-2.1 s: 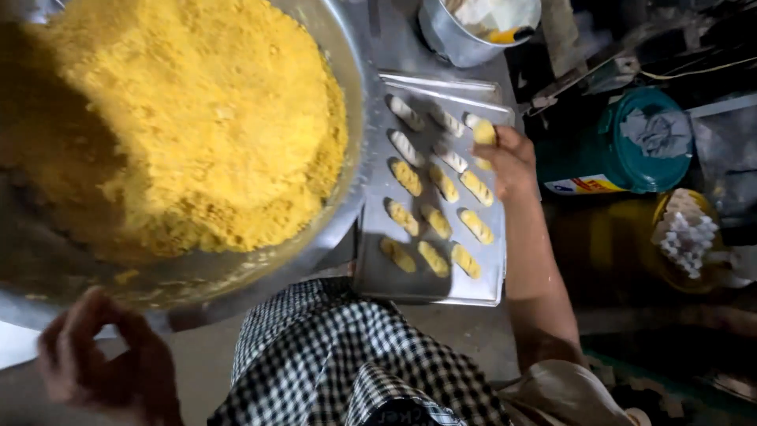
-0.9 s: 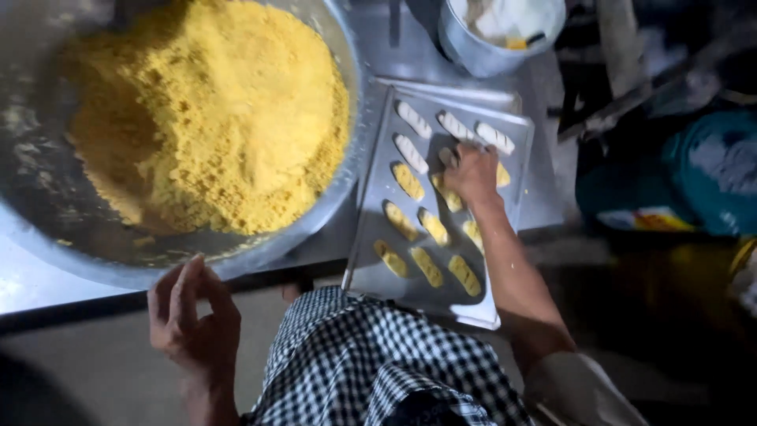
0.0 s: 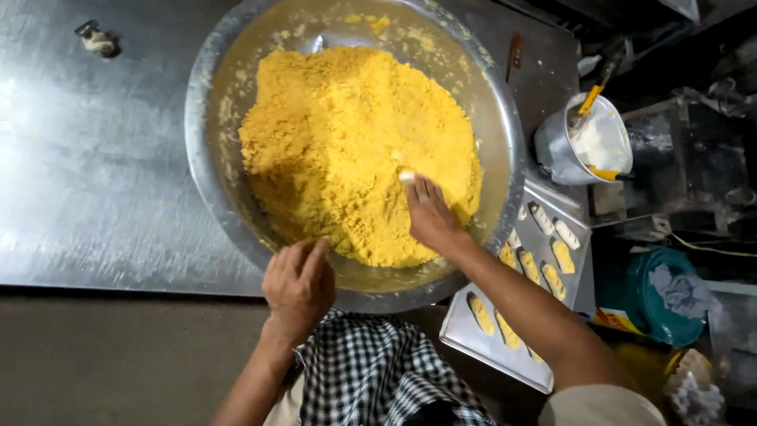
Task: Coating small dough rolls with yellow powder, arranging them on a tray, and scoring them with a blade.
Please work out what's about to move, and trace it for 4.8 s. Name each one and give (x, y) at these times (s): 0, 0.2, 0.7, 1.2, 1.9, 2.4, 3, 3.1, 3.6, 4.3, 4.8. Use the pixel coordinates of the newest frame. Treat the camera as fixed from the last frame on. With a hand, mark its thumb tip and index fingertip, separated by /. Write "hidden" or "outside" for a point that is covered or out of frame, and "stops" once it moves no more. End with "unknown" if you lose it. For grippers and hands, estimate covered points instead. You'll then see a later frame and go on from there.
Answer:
small scored dough roll: (407, 176) (411, 166) (472, 184) (543, 228) hidden hidden (539, 243) stops
small scored dough roll: (513, 239) (513, 239) (513, 239) (513, 239) (513, 239) (529, 196) (411, 173) (411, 169) (549, 176) (512, 221) (520, 232)
left hand: (320, 258)/(325, 239) (322, 256)/(328, 236) (319, 259)/(330, 241) (288, 246)/(301, 243) (280, 262)/(291, 249) (320, 265)/(321, 255) (331, 261)/(333, 243) (328, 262)/(333, 243) (303, 261)/(311, 248) (286, 263)/(295, 246) (281, 270)/(290, 254)
right hand: (419, 210)/(413, 178) (424, 189)/(421, 163) (485, 179)/(476, 172) (532, 240)/(539, 225) (528, 236)/(529, 231) (519, 200)/(534, 193) (431, 195)/(419, 172) (419, 180)/(415, 166) (563, 180)/(557, 173) (499, 230)/(516, 210) (567, 231)/(577, 219)

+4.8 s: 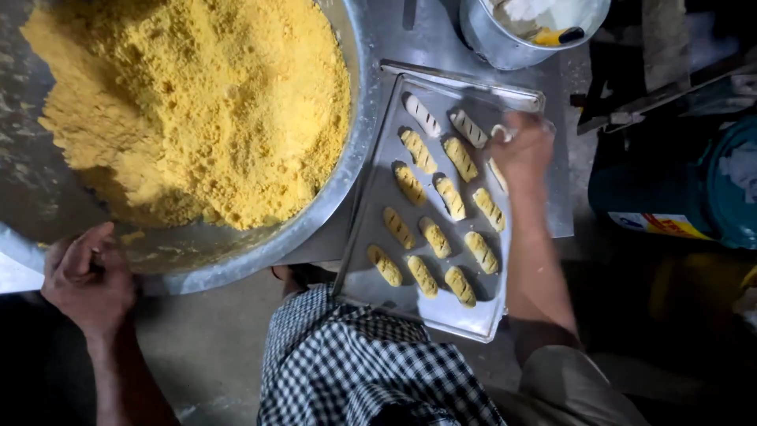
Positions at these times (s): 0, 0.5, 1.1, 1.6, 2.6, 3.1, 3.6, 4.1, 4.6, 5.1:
small scored dough roll: (502, 133) (496, 101) (271, 116) (290, 93) (521, 125) (519, 135) (515, 143) (511, 152) stops
small scored dough roll: (470, 129) (470, 129) (470, 129) (470, 129) (470, 129) (470, 129) (450, 99) (266, 123) (271, 84) (474, 89)
left hand: (102, 258)/(107, 240) (105, 255)/(112, 242) (136, 256)/(122, 237) (141, 247)/(130, 229) (95, 256)/(108, 236) (97, 260)/(107, 240) (101, 253)/(103, 245) (135, 254)/(124, 235) (141, 248)/(127, 230) (115, 247)/(121, 239)
right hand: (497, 135)/(507, 115) (483, 117)/(500, 98) (304, 141)/(279, 115) (302, 87)/(302, 77) (519, 137)/(529, 126) (521, 145)/(536, 129) (445, 104)/(461, 89) (311, 160)/(282, 120) (296, 92)/(298, 71) (475, 100)/(484, 80)

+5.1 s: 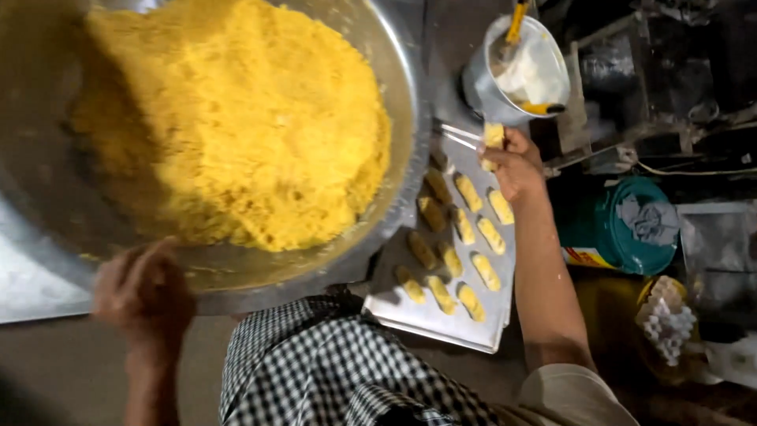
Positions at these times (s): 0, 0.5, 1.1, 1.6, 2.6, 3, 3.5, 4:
small scored dough roll: (492, 142) (483, 167) (480, 189) stops
small scored dough roll: (438, 155) (438, 155) (454, 156) (302, 154) (413, 143) (449, 168) (419, 156) (426, 165)
metal baking tray of scored rolls: (452, 237) (452, 237) (452, 237) (452, 237) (452, 237) (452, 237) (452, 237) (436, 251)
left hand: (158, 257)/(167, 248) (141, 264)/(153, 253) (169, 269)/(173, 260) (182, 270)/(181, 252) (167, 272)/(175, 255) (199, 362)/(194, 356) (311, 366)/(303, 349) (330, 315)/(329, 308)
right hand: (483, 149)/(490, 135) (478, 172)/(481, 162) (453, 153)/(456, 143) (321, 159)/(320, 156) (432, 139)/(418, 134) (443, 172)/(446, 161) (431, 153)/(428, 152) (516, 266)/(517, 267)

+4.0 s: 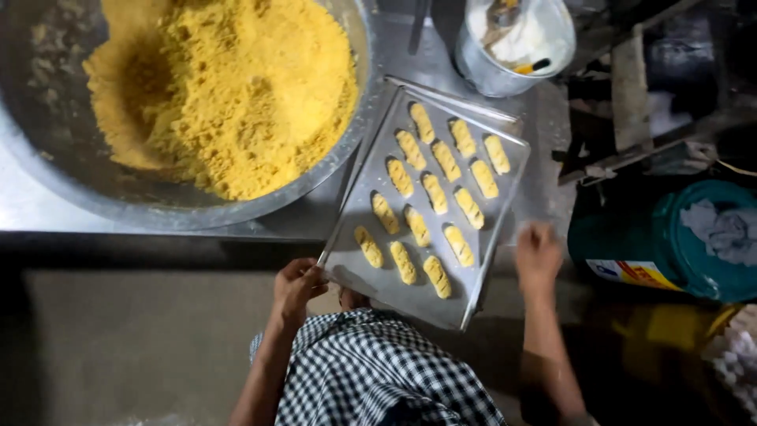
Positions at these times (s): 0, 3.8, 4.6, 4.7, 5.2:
large steel bowl of yellow powder: (177, 65) (177, 65) (175, 306) (120, 369) (120, 369)
left hand: (316, 267)/(318, 264) outside (228, 298)/(248, 274) (248, 276)/(274, 261) (214, 352)/(191, 272)
right hand: (526, 231)/(528, 233) outside (328, 347)/(326, 325) (319, 361)/(333, 322) (340, 243)/(315, 228)

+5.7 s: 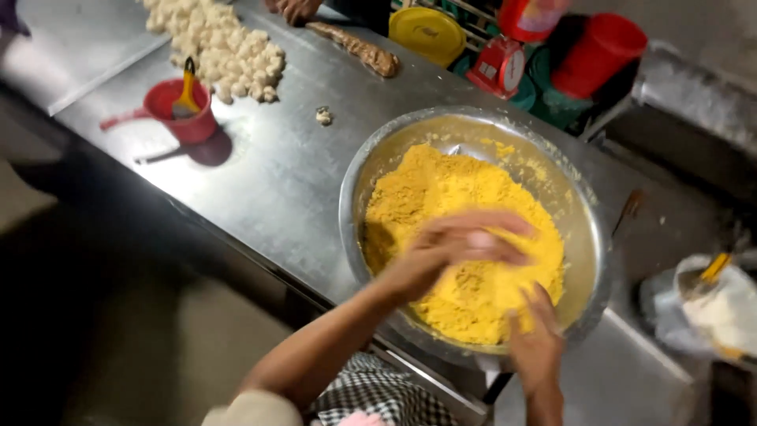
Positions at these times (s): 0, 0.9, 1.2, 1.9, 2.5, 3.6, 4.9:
large steel bowl of yellow powder: (475, 234) (476, 205) (485, 198) (485, 206) stops
stack of empty metal trays: (615, 385) (615, 385) (615, 385) outside outside outside outside
left hand: (471, 241)/(502, 215) (402, 304)/(393, 311) (400, 283)/(391, 287) outside outside outside (207, 341)/(207, 346)
right hand: (514, 315)/(521, 293) outside outside outside outside outside (425, 320)/(426, 315)

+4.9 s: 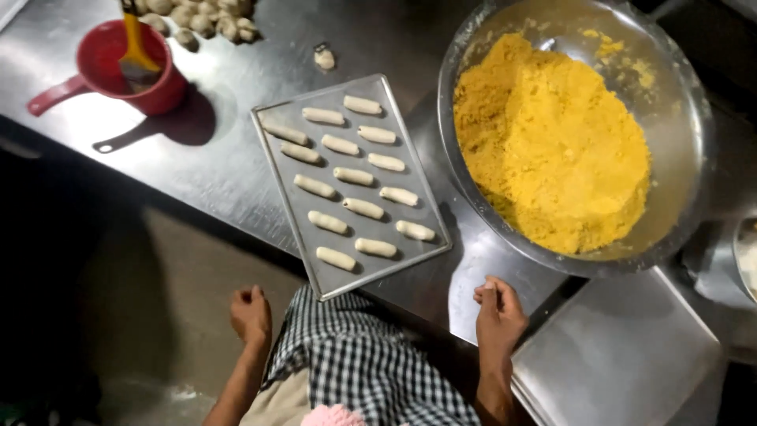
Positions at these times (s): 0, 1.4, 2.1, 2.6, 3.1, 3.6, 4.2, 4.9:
metal baking tray of plain rolls: (351, 183) (351, 183) (336, 177) (298, 210) (345, 346) outside outside outside
small scoring blade: hidden (364, 272) (405, 343) (428, 401) outside outside outside outside
left hand: (257, 289)/(256, 293) (348, 241)/(352, 241) (299, 285)/(300, 279) (242, 317)/(240, 317) outside/(198, 413) outside outside outside
right hand: (490, 285)/(490, 278) (362, 277)/(385, 264) (407, 351)/(409, 343) (427, 417)/(433, 406) outside outside outside outside

